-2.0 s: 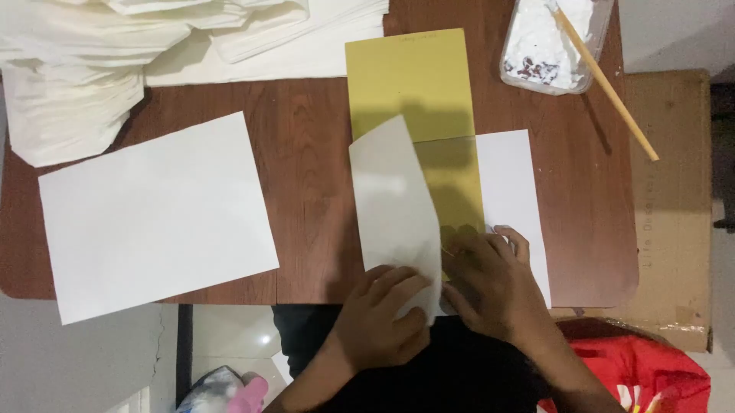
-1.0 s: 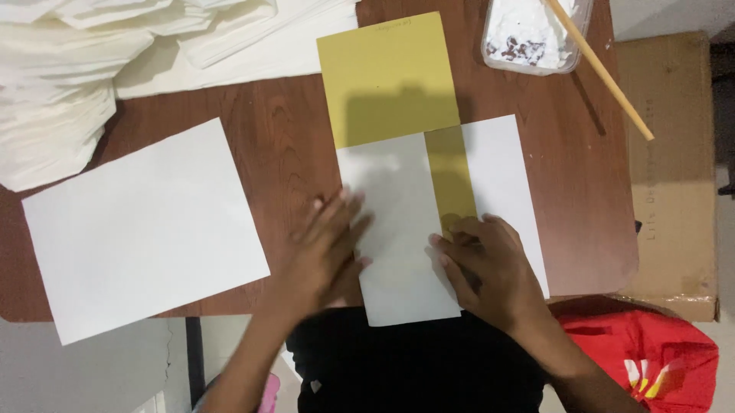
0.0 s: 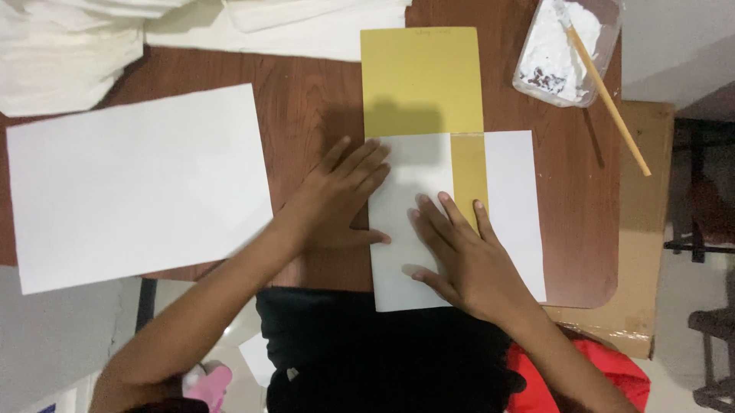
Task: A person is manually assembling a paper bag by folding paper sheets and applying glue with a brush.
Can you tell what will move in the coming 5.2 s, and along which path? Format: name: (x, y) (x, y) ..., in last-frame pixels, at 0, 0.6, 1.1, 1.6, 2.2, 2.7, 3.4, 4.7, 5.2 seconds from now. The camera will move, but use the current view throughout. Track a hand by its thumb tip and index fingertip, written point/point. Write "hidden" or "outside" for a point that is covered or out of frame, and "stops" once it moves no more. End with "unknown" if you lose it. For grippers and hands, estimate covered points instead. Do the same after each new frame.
white paper sheet with side flap: (452, 220) (447, 207) stops
long wooden glue brush: (602, 89) (602, 89) (602, 89) (602, 89) (602, 89) (603, 87) (629, 24) (642, 72) (602, 147)
left hand: (390, 245)/(386, 167) (391, 203)/(408, 145) (390, 206)/(406, 144) (392, 205)/(409, 143) (393, 195)/(411, 146) (402, 196)/(414, 145) (403, 195)/(418, 147) (405, 195)/(412, 144) (415, 198)/(410, 143)
right hand: (411, 273)/(412, 214) (405, 258)/(409, 194) (383, 335)/(348, 254) (409, 310)/(384, 246) (409, 378)/(376, 294) (635, 120)/(635, 121) (652, 17)/outside (733, 26)/(680, 43) (619, 126)/(591, 139)

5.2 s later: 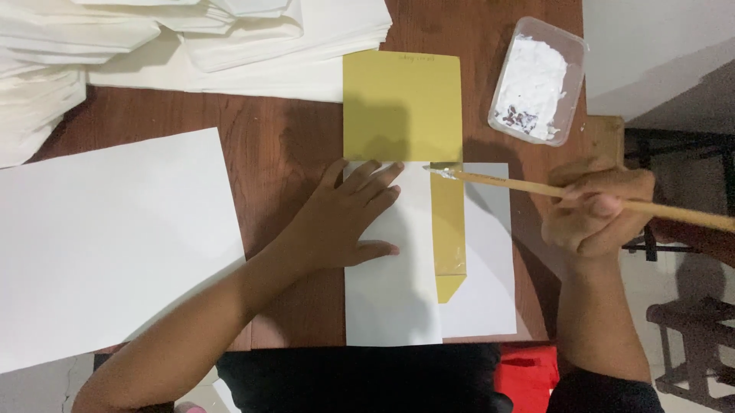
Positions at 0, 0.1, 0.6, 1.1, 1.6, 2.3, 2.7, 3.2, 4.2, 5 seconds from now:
long wooden glue brush: (580, 197) (578, 199) (576, 203) (561, 203) (560, 210) (676, 108) (674, 134) (572, 145) (565, 248) (549, 241)
left hand: (399, 250)/(391, 192) (396, 250)/(390, 193) (397, 251)/(399, 181) (396, 253)/(401, 181) (400, 253)/(400, 182) (397, 251)/(401, 183) (400, 254)/(403, 185) (403, 265)/(405, 184) (400, 268)/(404, 184) (400, 272)/(404, 185)
right hand: (605, 198)/(572, 197) (574, 191)/(547, 206) (572, 198)/(544, 207) (551, 200)/(526, 194) (548, 210)/(534, 202) (690, 101)/(627, 122) outside/(689, 153) (607, 125)/(564, 142) (546, 243)/(530, 241) (539, 240)/(507, 228)

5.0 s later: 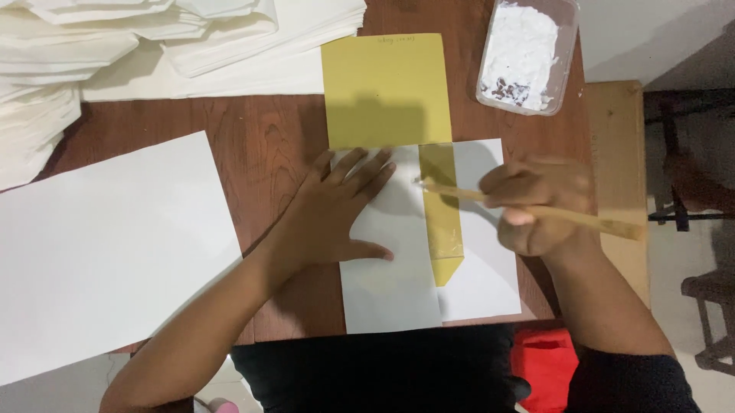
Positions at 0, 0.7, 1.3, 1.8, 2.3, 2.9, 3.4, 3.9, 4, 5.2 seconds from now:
long wooden glue brush: (528, 208) (540, 181) (538, 196) (646, 128) (692, 53) (530, 134) (553, 150) (541, 252) (552, 262) (561, 171)
left hand: (394, 256)/(391, 168) (394, 263)/(391, 163) (394, 255)/(395, 172) (396, 263)/(386, 160) (400, 269)/(386, 165) (402, 278)/(391, 168) stops
right hand: (516, 207)/(491, 200) (532, 181)/(506, 173) (533, 205)/(496, 189) (713, 147)/(665, 129) (705, 46)/(662, 54) (558, 98)/(525, 125) (560, 148)/(532, 154) (505, 247)/(496, 255) (511, 242)/(507, 261) (562, 177)/(524, 176)

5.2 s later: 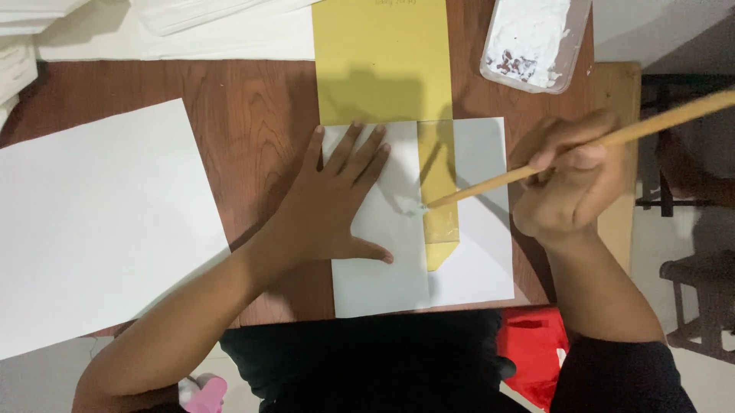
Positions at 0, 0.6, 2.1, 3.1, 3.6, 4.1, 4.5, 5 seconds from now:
long wooden glue brush: (580, 154) (530, 249) (695, 49) (522, 130) (554, 245) (524, 312) (550, 309) (611, 176)
right hand: (583, 160)/(536, 158) (496, 231)/(485, 238) (731, 48)/(673, 52) (542, 123)/(504, 145) (545, 228)/(527, 238) (513, 319)/(506, 299) (504, 263)/(510, 290) (663, 162)/(689, 179)

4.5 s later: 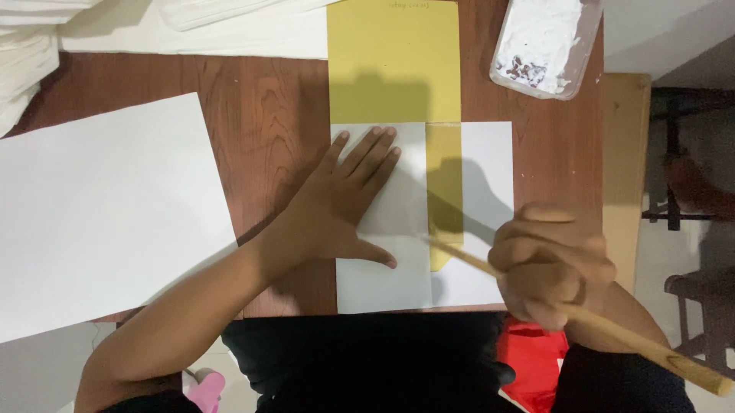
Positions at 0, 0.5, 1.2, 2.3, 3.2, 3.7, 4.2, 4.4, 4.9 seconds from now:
long wooden glue brush: (557, 306) (620, 182) (713, 67) (602, 186) (534, 344) (523, 358) (627, 238) outside (712, 61)
left hand: (397, 271)/(397, 150) (396, 269)/(397, 150) (396, 271)/(399, 154) (397, 270)/(405, 152) (391, 281)/(399, 155) stops
right hand: (512, 260)/(517, 288) (673, 170)/(699, 187) outside/(730, 62) (644, 153)/(612, 179) (554, 389)/(537, 339) (516, 386)/(524, 353) (633, 179)/(675, 198) outside/(718, 100) (734, 64)/(682, 62)

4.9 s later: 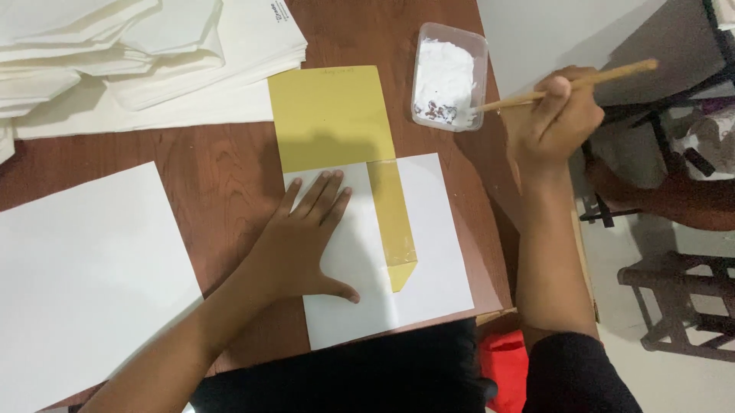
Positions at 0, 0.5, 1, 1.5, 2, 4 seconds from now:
long wooden glue brush: (560, 88) (509, 144) (408, 201) (500, 263) (451, 342) (532, 225)
right hand: (571, 89)/(545, 91) (562, 91)/(536, 115) (401, 199)/(400, 230) (485, 260)/(499, 262) (433, 352)/(450, 330) (571, 190)/(594, 192)

